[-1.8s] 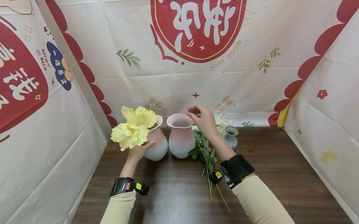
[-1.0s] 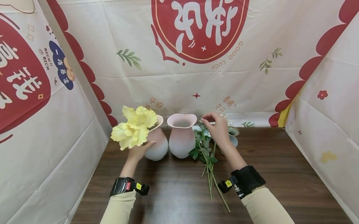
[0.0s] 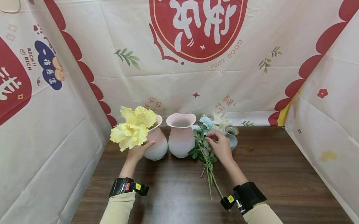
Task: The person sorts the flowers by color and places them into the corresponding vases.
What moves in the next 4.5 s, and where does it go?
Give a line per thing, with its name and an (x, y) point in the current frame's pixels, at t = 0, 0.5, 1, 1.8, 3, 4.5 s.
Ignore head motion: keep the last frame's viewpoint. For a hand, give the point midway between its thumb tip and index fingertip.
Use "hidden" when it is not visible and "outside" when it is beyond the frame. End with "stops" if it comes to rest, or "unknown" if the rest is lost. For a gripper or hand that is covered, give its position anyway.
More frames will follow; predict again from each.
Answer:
right hand: (212, 137) (215, 146) (218, 152) (220, 164) (217, 176) (218, 175)

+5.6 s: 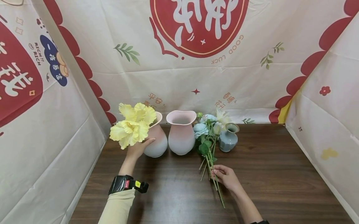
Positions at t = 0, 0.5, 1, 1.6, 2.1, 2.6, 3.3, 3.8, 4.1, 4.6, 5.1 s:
light blue rose stem with green bud: (206, 147) (208, 143) (210, 137) (213, 130) (215, 124) (219, 113) (227, 88) (227, 68) (219, 61) (210, 56) (200, 52)
right hand: (219, 170) (220, 167) (221, 163) (223, 158) (226, 154) (229, 146) (236, 126) (233, 111) (226, 105) (215, 99) (204, 93)

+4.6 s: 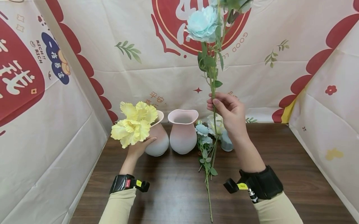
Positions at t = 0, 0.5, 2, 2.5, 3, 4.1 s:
light blue rose stem with green bud: (213, 55) (203, 50) (191, 85) (186, 122) (174, 114) (174, 114)
right hand: (217, 98) (206, 92) (193, 106) (200, 108) (210, 119) (221, 150)

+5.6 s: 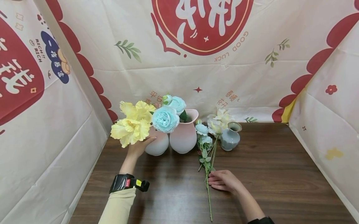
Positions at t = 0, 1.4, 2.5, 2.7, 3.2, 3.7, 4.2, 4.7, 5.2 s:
light blue rose stem with pale bud: (206, 158) (207, 156) (215, 141) (215, 137) (217, 123) (221, 109) (226, 92) (230, 78) (234, 65)
right hand: (215, 175) (213, 176) (217, 167) (218, 165) (219, 154) (220, 141) (221, 126) (220, 115) (219, 105)

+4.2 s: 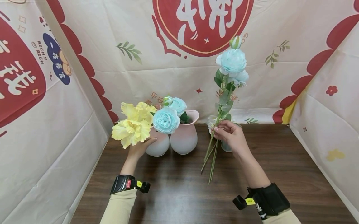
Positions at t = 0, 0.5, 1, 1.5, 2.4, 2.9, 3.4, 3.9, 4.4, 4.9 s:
light blue rose stem with pale bud: (226, 93) (231, 79) (234, 66) (241, 59) (225, 67) (214, 74) (208, 79) (202, 83) (186, 117) (186, 117)
right hand: (221, 127) (221, 116) (220, 106) (219, 97) (209, 98) (206, 102) (203, 106) (200, 108) (207, 113) (216, 119)

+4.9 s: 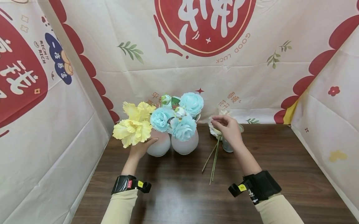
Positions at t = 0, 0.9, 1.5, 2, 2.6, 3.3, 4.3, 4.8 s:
white iris stem: (220, 124) (220, 124) (220, 124) (221, 127) (221, 127) (220, 126) (234, 97) (251, 89)
right hand: (218, 120) (222, 139) (223, 148) (222, 150) (220, 149) (219, 145) (231, 117) (243, 109)

